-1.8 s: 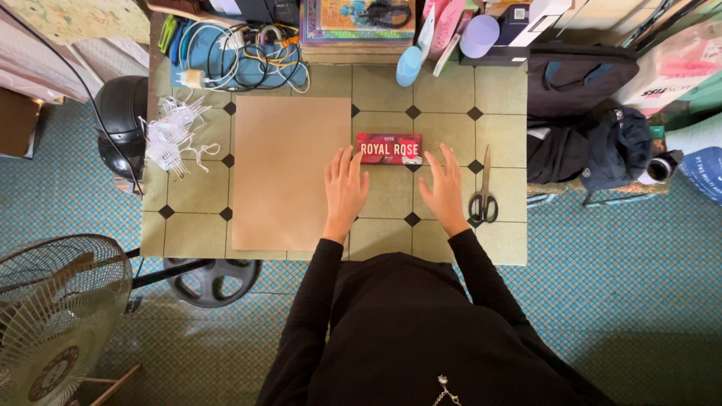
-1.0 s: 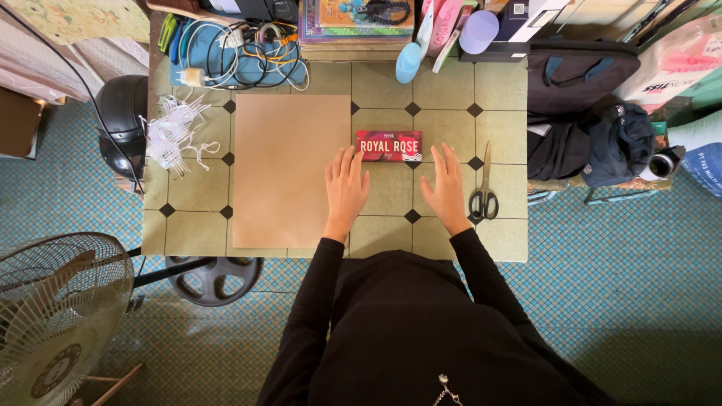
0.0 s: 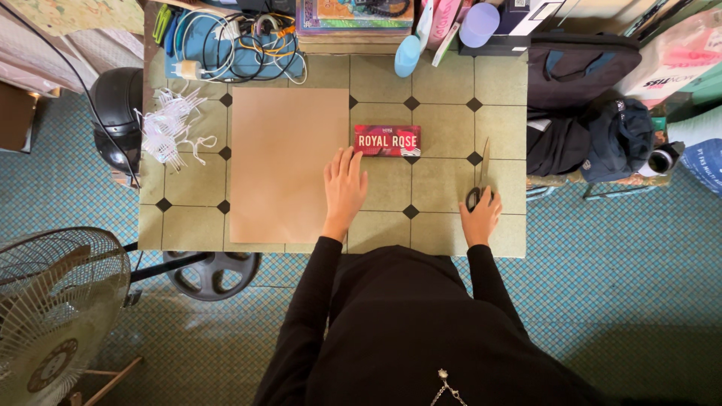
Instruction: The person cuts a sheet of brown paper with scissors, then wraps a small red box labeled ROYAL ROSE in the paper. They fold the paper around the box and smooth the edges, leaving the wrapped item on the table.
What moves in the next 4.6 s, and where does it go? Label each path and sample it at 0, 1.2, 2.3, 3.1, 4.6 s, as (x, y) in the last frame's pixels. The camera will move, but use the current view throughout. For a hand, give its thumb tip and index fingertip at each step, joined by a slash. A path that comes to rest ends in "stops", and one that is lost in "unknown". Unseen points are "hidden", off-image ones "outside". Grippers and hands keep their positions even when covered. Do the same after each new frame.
black-handled scissors: (483, 178) (392, 150) (311, 172) (317, 180) (352, 209)
sheet of brown paper: (289, 165) (289, 165) (289, 165) (286, 164) (351, 166)
red ROYAL ROSE box: (387, 141) (387, 141) (382, 143) (382, 146) (440, 166)
left hand: (364, 173)/(358, 153) (383, 173)/(385, 156) (329, 192)/(316, 180) (329, 206)/(315, 191) (338, 226)/(344, 209)
right hand: (460, 204)/(490, 186) (393, 180)/(404, 146) (403, 162)/(400, 127) (410, 163)/(406, 129) (440, 207)/(440, 178)

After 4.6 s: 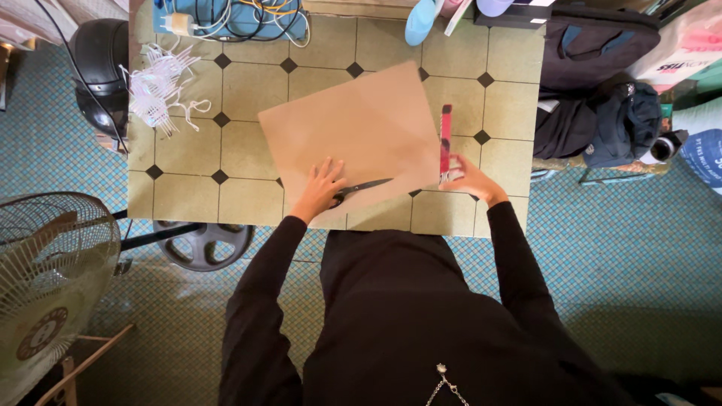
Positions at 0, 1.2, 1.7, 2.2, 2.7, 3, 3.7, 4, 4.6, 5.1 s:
black-handled scissors: (357, 187) (376, 175) (357, 162) (340, 148) (306, 157) (305, 159) (310, 160) stops
sheet of brown paper: (353, 140) (394, 134) stops
red ROYAL ROSE box: (446, 144) (464, 168) (455, 168) (396, 156) (359, 162) (352, 162) stops
left hand: (336, 201)/(343, 183) (355, 171)/(365, 164) (348, 172)/(347, 162) (356, 162)/(349, 160) (321, 164)/(313, 165) (319, 168)/(307, 169) stops
right hand: (443, 188)/(445, 157) (456, 209)/(466, 175) (457, 205)/(465, 165) (423, 180)/(420, 145) (387, 181)/(379, 148) (381, 183)/(371, 149) stops

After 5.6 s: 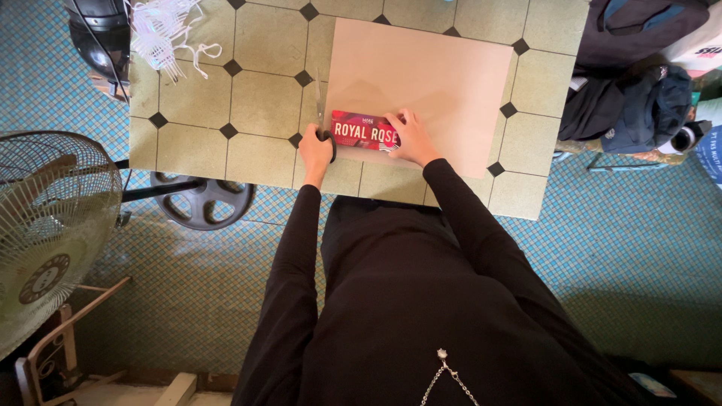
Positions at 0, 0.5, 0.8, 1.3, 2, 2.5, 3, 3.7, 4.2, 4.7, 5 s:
black-handled scissors: (322, 121) (321, 120) (320, 123) (355, 155) (380, 180) (388, 188) (389, 189) (397, 199) (393, 192) stops
left hand: (327, 135)/(320, 131) (326, 135)/(321, 131) (327, 135)/(320, 132) (363, 160)/(357, 154) (385, 198)/(381, 189) (391, 209)/(388, 202) (393, 209)/(389, 202) (398, 224)/(394, 221) (398, 210)/(394, 209) stops
right hand: (391, 153)/(387, 117) (391, 155)/(387, 116) (398, 157)/(408, 118) (439, 177)/(434, 175) (456, 172)/(486, 167) (461, 165)/(480, 160) (425, 164)/(419, 163) (412, 162)/(412, 162) stops

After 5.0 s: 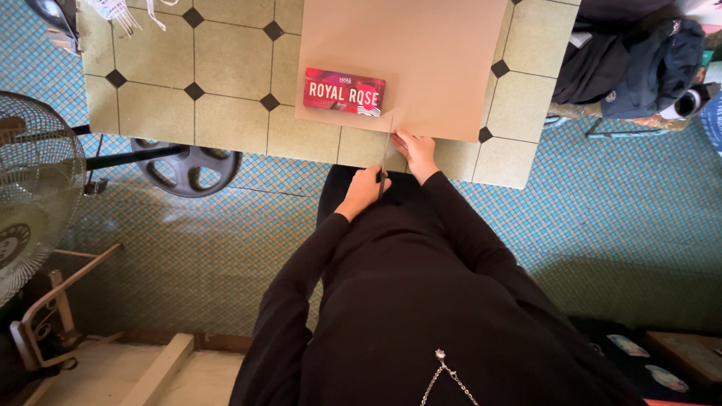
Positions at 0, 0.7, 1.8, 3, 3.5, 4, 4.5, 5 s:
black-handled scissors: (385, 156) (385, 154) (386, 155) (385, 151) (386, 156) (386, 163) (386, 164) (385, 170)
red ROYAL ROSE box: (344, 92) (344, 92) (344, 92) (344, 92) (344, 92) (342, 95) (341, 65) (266, 52)
right hand: (401, 132)/(400, 127) (401, 130)/(402, 126) (399, 132)/(401, 126) (398, 134)/(399, 128) (383, 123)/(388, 108) (365, 116)/(355, 77) (367, 90)/(360, 46) (300, 77)/(284, 31)

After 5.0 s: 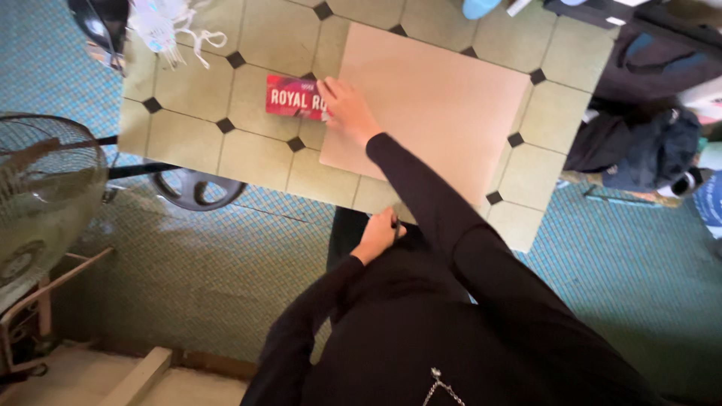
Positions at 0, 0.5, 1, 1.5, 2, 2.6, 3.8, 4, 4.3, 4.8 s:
black-handled scissors: (398, 217) (402, 213) (405, 209) (406, 206) (409, 205) (408, 203) (408, 199) stops
red ROYAL ROSE box: (302, 99) (283, 108) (286, 113) stops
right hand: (330, 123)/(322, 83) (306, 132)/(297, 92) (435, 190)/(428, 197) (423, 186)/(420, 185) (424, 186)/(424, 187) (418, 185)/(418, 183) stops

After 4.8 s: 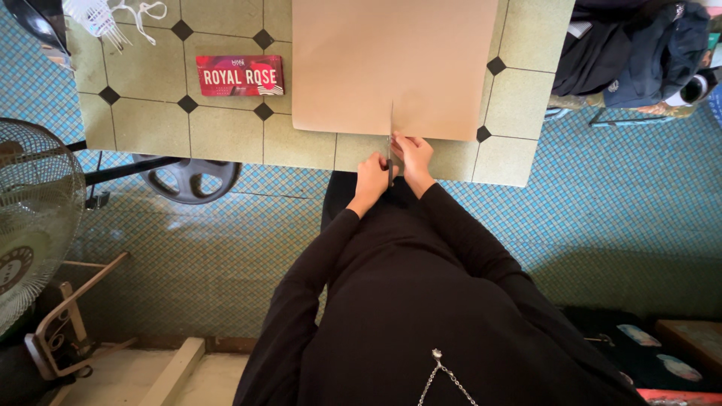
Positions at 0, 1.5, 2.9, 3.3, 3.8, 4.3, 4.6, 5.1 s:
black-handled scissors: (390, 144) (391, 140) (391, 131) (391, 131) (391, 130) (389, 129) stops
left hand: (395, 166)/(385, 167) (394, 162)/(385, 163) (397, 154)/(385, 155) (398, 154)/(384, 156) (397, 154)/(385, 154) (396, 150)/(383, 149) (395, 150)/(384, 149) (397, 144)/(379, 136)

